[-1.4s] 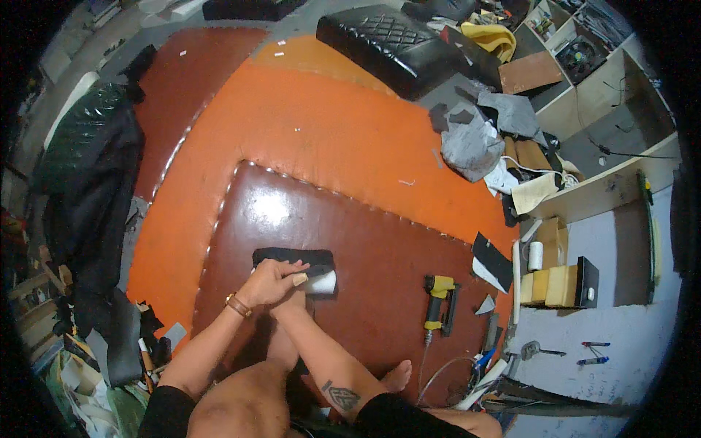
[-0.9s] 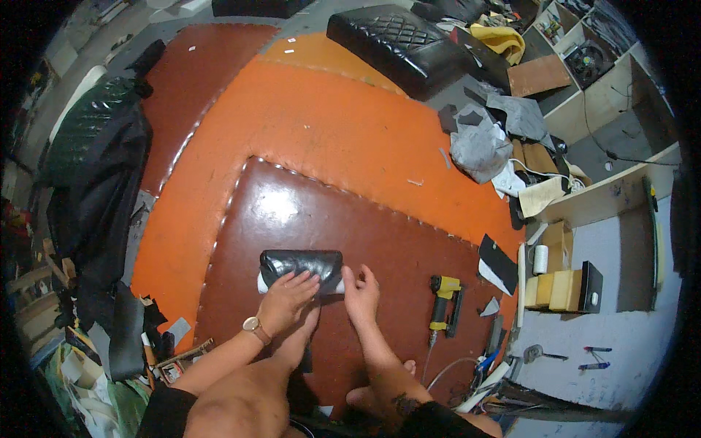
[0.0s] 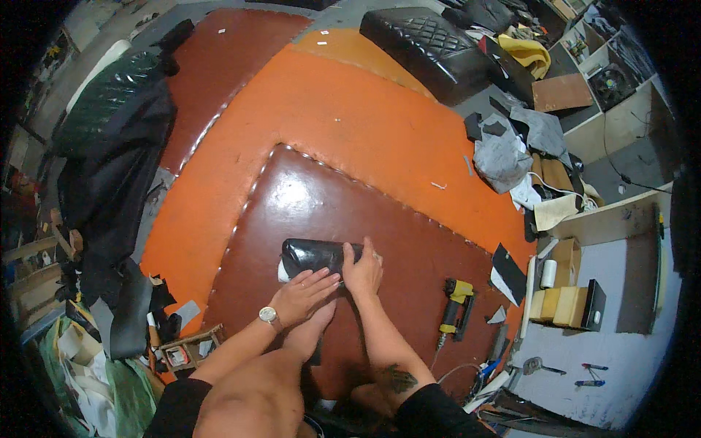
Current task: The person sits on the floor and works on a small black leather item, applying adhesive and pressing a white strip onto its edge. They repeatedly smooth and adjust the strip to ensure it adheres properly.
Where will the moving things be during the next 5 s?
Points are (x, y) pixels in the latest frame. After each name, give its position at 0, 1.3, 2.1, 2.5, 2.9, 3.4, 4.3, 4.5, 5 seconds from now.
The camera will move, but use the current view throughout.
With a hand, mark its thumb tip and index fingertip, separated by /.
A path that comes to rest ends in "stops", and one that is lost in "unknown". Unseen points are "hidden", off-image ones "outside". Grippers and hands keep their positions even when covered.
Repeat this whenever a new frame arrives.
black leather headrest with metal bar: (321, 260) (315, 265) (338, 257) (312, 254) (300, 288) (304, 291) (308, 297) (309, 296) (316, 300)
left hand: (319, 302)/(336, 286) (315, 315)/(330, 298) (331, 264)/(331, 239) (283, 246)/(268, 220) (272, 296)/(271, 277) (291, 296)/(278, 277) (292, 284)/(267, 285) (293, 287)/(275, 284) (325, 285)/(320, 281)
right hand: (344, 246)/(364, 240) (310, 206)/(328, 175) (347, 259)/(346, 265) (340, 259)/(352, 242) (332, 300)/(334, 287) (330, 297)/(336, 284) (333, 298)/(341, 293) (332, 298)/(340, 294) (335, 290)/(340, 287)

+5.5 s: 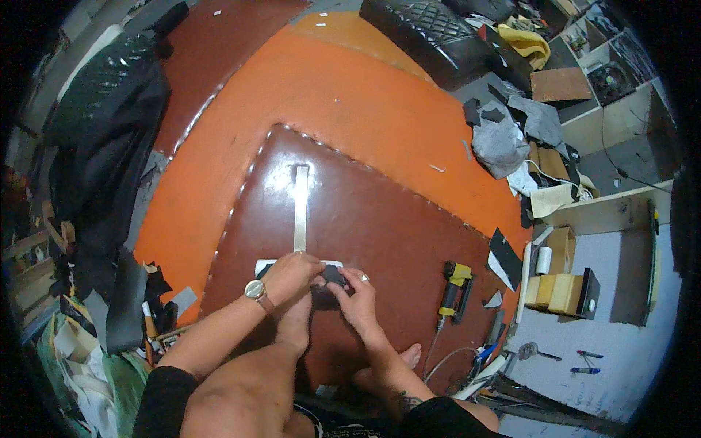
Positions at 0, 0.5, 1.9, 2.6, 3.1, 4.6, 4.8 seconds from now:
black leather headrest with metal bar: (320, 284) (319, 283) (281, 282) (276, 285) (277, 287) (288, 282) (290, 278)
left hand: (321, 282)/(318, 269) (328, 274)/(318, 267) (265, 273)/(265, 266) (253, 272)/(269, 263) (248, 271)/(269, 264) (276, 277)/(265, 267) (276, 277)/(266, 267)
right hand: (332, 284)/(339, 270) (340, 270)/(340, 263) (284, 274)/(283, 267) (286, 279)/(288, 274) (271, 271)/(273, 268) (273, 265)/(274, 256) (288, 275)/(278, 263)

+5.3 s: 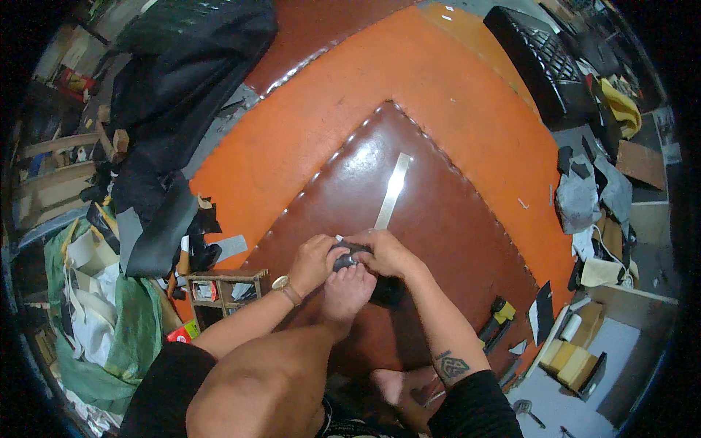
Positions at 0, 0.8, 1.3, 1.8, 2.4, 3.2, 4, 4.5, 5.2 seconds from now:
black leather headrest with metal bar: (355, 265) (358, 265) (361, 264) (363, 265) (366, 267) (366, 267) (366, 269) (375, 272) (367, 270)
left hand: (344, 251)/(337, 245) (339, 231)/(331, 247) (343, 228)/(338, 247) (358, 223)/(342, 243) (354, 226)/(341, 236) (393, 291)/(399, 257) (395, 287)/(393, 237) (385, 289)/(401, 235) (390, 283)/(375, 254)
right hand: (355, 256)/(344, 243) (356, 247)/(357, 244) (360, 256)/(361, 248) (361, 239)/(363, 242) (395, 259)/(391, 265) (406, 265)/(395, 263) (398, 258)/(397, 261) (384, 253)/(377, 249) (399, 294)/(400, 283)

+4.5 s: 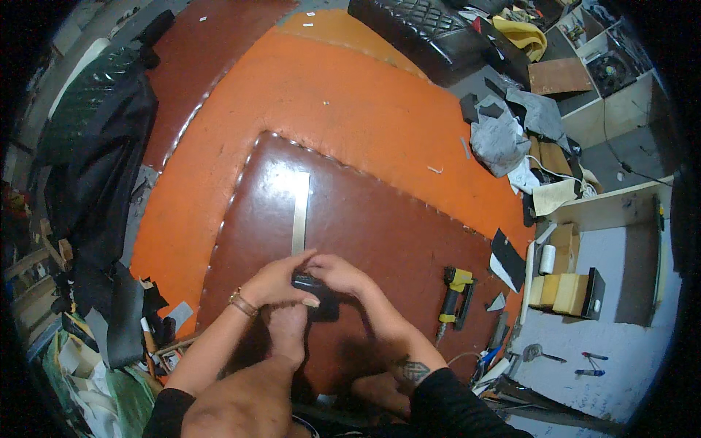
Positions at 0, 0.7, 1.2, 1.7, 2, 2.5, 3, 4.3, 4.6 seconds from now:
black leather headrest with metal bar: (306, 293) (302, 294) (302, 293) (303, 293) (302, 293) (298, 293) (300, 293) (353, 294) hidden
left hand: (316, 306)/(314, 251) (325, 297)/(303, 276) (331, 293)/(297, 270) (330, 298)/(307, 270) (332, 307)/(329, 277) (328, 295)/(319, 274) (330, 305)/(322, 278) (354, 352)/(319, 224) unknown
right hand: (309, 273)/(302, 271) (342, 304)/(339, 293) (354, 300)/(345, 289) (347, 302)/(342, 293) (350, 297)/(337, 293) (337, 292)/(332, 296) (343, 286)/(334, 295) (353, 331)/(426, 265) outside/(497, 428)

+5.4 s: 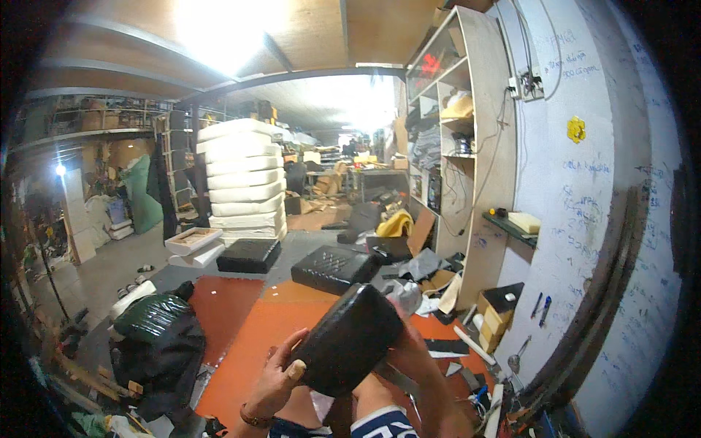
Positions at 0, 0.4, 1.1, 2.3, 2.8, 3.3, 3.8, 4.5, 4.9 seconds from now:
black leather headrest with metal bar: (346, 339) (335, 367) (343, 380) (366, 398) (365, 396) (364, 398) (365, 401) stops
left hand: (295, 359)/(304, 330) (325, 391)/(317, 367) (353, 404)/(326, 361) (389, 410)/(397, 388) (389, 409)/(397, 386) (386, 408)/(398, 391) (389, 416)/(398, 392) stops
right hand: (372, 350)/(395, 295) (354, 377)/(354, 338) (357, 397)/(360, 373) (402, 406)/(400, 397) (400, 404)/(399, 399) (399, 411)/(399, 407) (401, 408)/(396, 411) (405, 404)/(403, 396) (404, 410)/(409, 411)

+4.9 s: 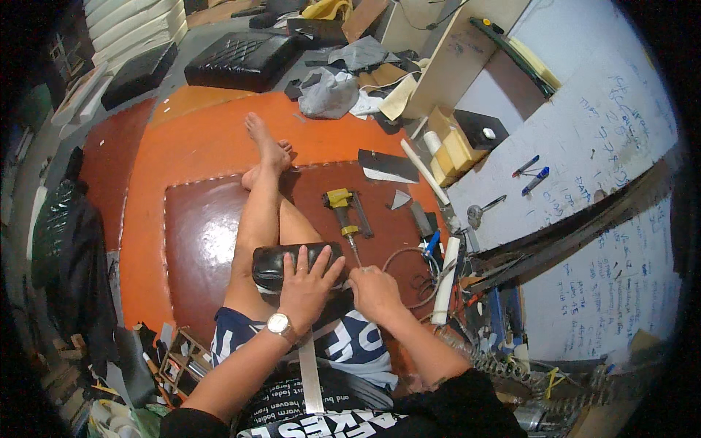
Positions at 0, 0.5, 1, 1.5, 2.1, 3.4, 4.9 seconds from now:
black leather headrest with metal bar: (297, 272) (295, 266) (270, 221) (245, 290) (239, 312) (235, 305) (259, 306)
left hand: (328, 290)/(340, 258) (308, 291)/(315, 248) (254, 301)/(214, 236) (244, 318)/(214, 257) (249, 337)/(231, 288) (225, 334)/(234, 312) (254, 296)/(262, 285)
right hand: (350, 283)/(355, 283) (306, 313)/(323, 310) (305, 305)/(293, 294) (296, 324)/(293, 315) (291, 363)/(265, 329) (249, 318)/(245, 303) (283, 357)/(261, 314)

